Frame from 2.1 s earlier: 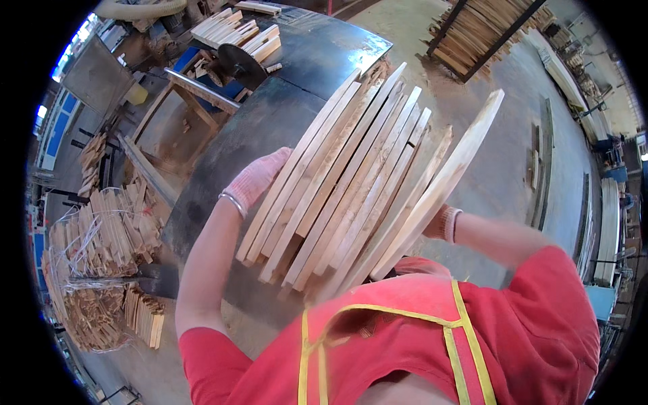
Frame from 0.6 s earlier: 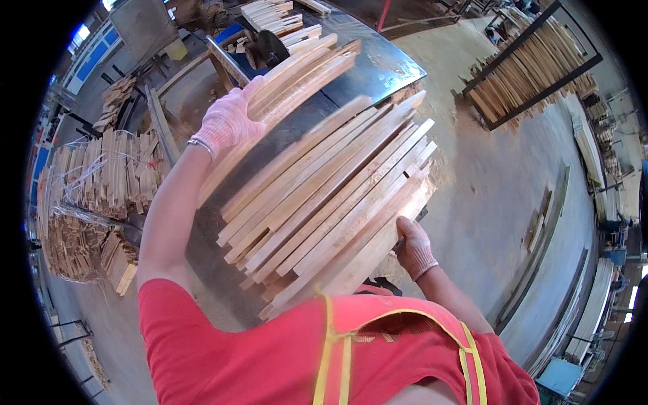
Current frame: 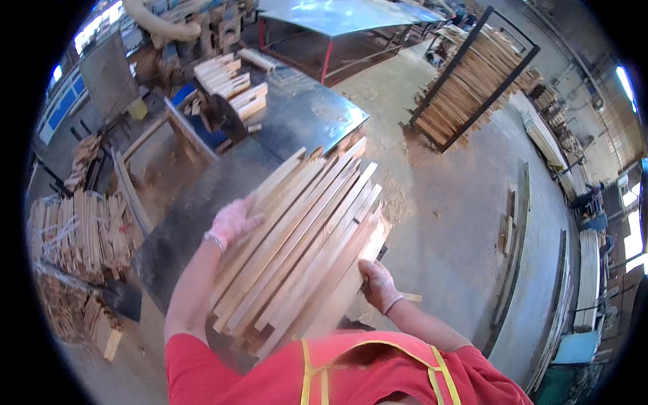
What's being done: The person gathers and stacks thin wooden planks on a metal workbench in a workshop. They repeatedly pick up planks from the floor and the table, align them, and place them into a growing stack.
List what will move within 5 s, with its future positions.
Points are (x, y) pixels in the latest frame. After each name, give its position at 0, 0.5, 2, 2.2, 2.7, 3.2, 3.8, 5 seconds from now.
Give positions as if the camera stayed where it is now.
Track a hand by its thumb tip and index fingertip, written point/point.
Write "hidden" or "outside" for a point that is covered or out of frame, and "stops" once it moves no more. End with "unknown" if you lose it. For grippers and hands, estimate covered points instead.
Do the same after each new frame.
wide wooden plank: (347, 283) (392, 248) (289, 211) (289, 211) (289, 211) (289, 211) (228, 154) (227, 171)
small bunch of pale notched slats: hidden (316, 244) (306, 263) (279, 255) (226, 178) (244, 183) stops
left hand: (262, 220)/(253, 194) (272, 255)/(269, 219) (322, 276)/(318, 229) (295, 263)/(291, 202) (234, 196)/(234, 160) (256, 202)/(239, 171) (215, 183)/(213, 163) (258, 224)/(240, 199)
right hand: (362, 263)/(356, 256) (426, 219)/(423, 206) (365, 272)/(366, 256) (360, 270)/(359, 255) (354, 281)/(354, 263) (352, 275)/(353, 262) (354, 276)/(349, 263) (350, 284)/(348, 269)

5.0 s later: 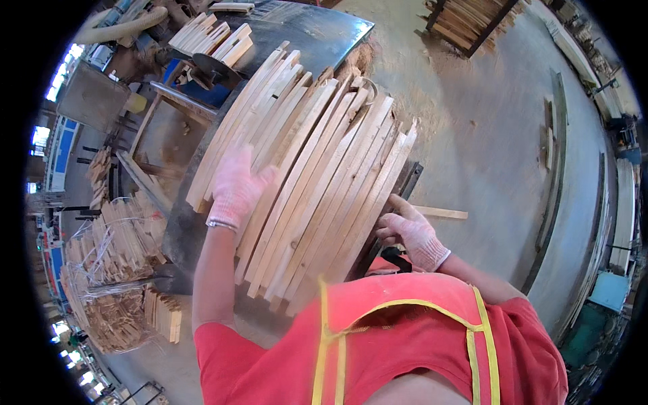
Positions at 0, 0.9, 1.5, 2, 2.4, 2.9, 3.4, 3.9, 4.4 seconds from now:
large batch of wooden planks: (324, 197) (324, 197) (324, 197) (324, 197) (324, 197) (324, 197) (324, 197) (322, 174) (303, 181)
small bunch of thin wooden strips: (294, 177) (292, 178) (224, 124) (219, 120) (219, 120) hidden hidden hidden hidden
flat bundle of wooden slats: (339, 208) (339, 208) (339, 208) (337, 209) (314, 220) (265, 243) (269, 237) stops
left hand: (271, 169)/(247, 148) (298, 195)/(281, 148) (238, 117)/(223, 100) (318, 204)/(292, 179) (296, 220)/(262, 208) (251, 246)/(212, 246) (260, 318)/(266, 304) (286, 288)/(285, 276) (226, 265)/(229, 260)
right hand: (385, 218)/(381, 199) (377, 224)/(376, 202) (383, 229)/(388, 210) (374, 223)/(371, 211) (352, 220)/(342, 215) (330, 199)/(314, 181) (394, 107)/(388, 110) (399, 90)/(394, 96) (403, 117)/(390, 123)

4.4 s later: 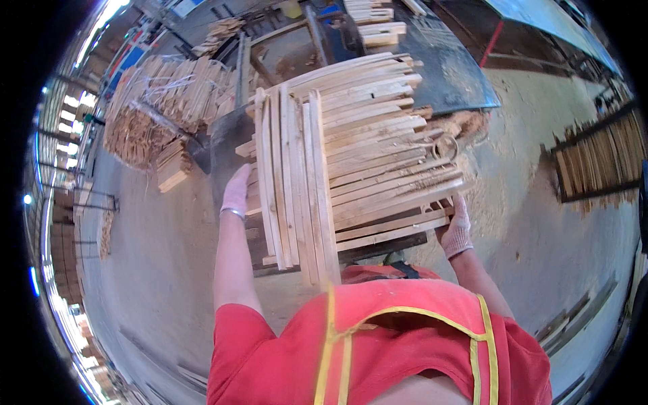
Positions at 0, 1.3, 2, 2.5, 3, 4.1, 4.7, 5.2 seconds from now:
large batch of wooden planks: (349, 167) (369, 149) stops
flat bundle of wooden slats: (294, 182) (294, 182) (294, 182) (309, 178) (311, 179) (297, 171) (304, 174) (304, 174)
left hand: (248, 166)/(254, 166) (404, 184)/(393, 152) (405, 184)/(391, 154) (309, 153)/(296, 123) (302, 156)/(283, 132) (287, 148)/(276, 126) (342, 323)/(355, 313) (318, 369)/(313, 370)
right hand: (459, 194)/(448, 191) (513, 96)/(515, 97) (492, 92)/(492, 94) (545, 80)/(545, 76) (375, 272)/(369, 250) (372, 297)/(377, 286) (347, 356)/(349, 349) (356, 404)/(352, 400)

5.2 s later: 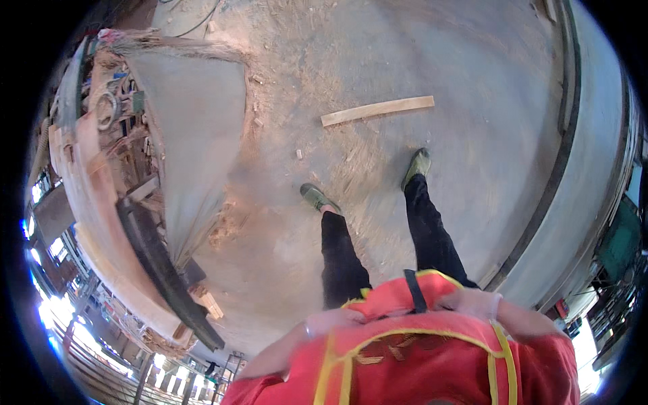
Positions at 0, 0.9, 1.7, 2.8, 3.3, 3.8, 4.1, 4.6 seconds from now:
single narrow wooden plank: (378, 108) (378, 144) (116, 230) (70, 218) (85, 204) (85, 225) (78, 212) (83, 185)
left hand: (363, 330)/(369, 328) (349, 180)/(368, 180) (171, 364)/(139, 356) (91, 243)/(90, 237) (92, 228)/(93, 219) (109, 261)/(102, 249) (107, 256)/(100, 245) (90, 224)/(98, 216)
right hand: (444, 320)/(441, 314) (445, 226)/(448, 214) (195, 338)/(157, 285) (126, 287)/(112, 262) (173, 291)/(164, 260) (194, 285)/(190, 248) (191, 288)/(189, 257) (159, 295)/(163, 270)

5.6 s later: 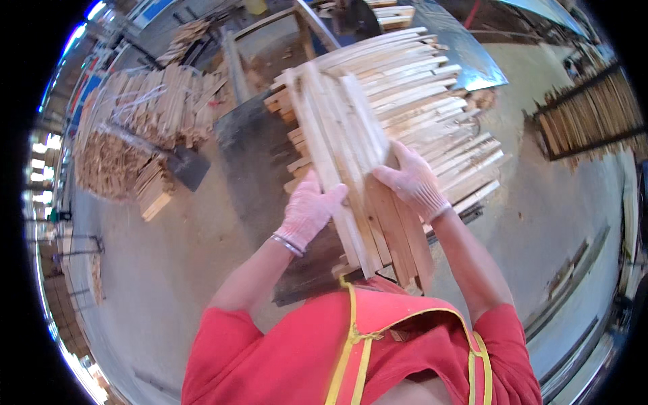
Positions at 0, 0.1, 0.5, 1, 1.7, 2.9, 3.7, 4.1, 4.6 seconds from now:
large batch of wooden planks: (405, 127) (405, 127) (405, 127) (405, 127) (405, 127) (393, 121) (391, 126) (394, 129) (393, 124)
flat bundle of wooden slats: (354, 177) (352, 169) (357, 163) stops
dark metal sliding saw table: (258, 187) (258, 187) (258, 187) (258, 187) (258, 187) (280, 212) (281, 214) (294, 217) (301, 214)
left hand: (348, 184)/(329, 174) (345, 182)/(329, 175) (265, 153)/(254, 140) (299, 187)/(281, 177) (291, 81)/(280, 61) (318, 59)/(313, 60) (318, 49)/(314, 49) (324, 38)/(313, 42) (325, 34)/(312, 36)
right hand: (374, 169)/(390, 148) (370, 159)/(386, 141) (470, 192)/(473, 179) (448, 212)/(449, 204) (450, 210)/(450, 196) (421, 202)/(420, 188) (417, 193)/(416, 181) (414, 190)/(413, 179) (412, 188)/(411, 175)

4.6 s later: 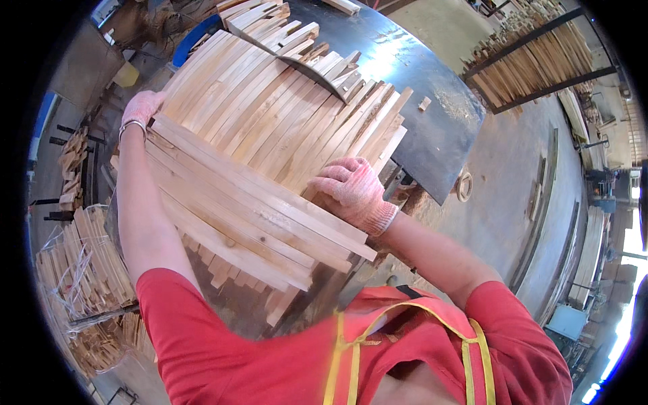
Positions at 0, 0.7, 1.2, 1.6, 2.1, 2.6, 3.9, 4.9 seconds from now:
large batch of wooden planks: (263, 142) (273, 143) (273, 140) (269, 145) (258, 147) (253, 151) (175, 171) (175, 171)
flat bundle of wooden slats: (238, 208) (238, 208) (238, 208) (238, 208) (238, 208) (238, 208) (269, 127) (196, 119)
dark metal sliding saw table: (233, 299) (236, 290) (235, 284) (240, 292) (236, 300) (243, 307) (192, 273) (192, 273)
left hand: (163, 96)/(154, 105) (160, 95)/(152, 98) (159, 85)/(155, 89) (153, 89)/(149, 91) (165, 94)/(164, 99) (171, 99)/(169, 108) (256, 95)/(226, 78) (174, 147)/(166, 116)
right hand: (325, 198)/(313, 184) (323, 193)/(313, 182) (322, 190)/(314, 179) (323, 192)/(310, 178) (330, 195)/(314, 179) (335, 199)/(316, 185) (296, 124)/(308, 109) (364, 238)/(364, 217)

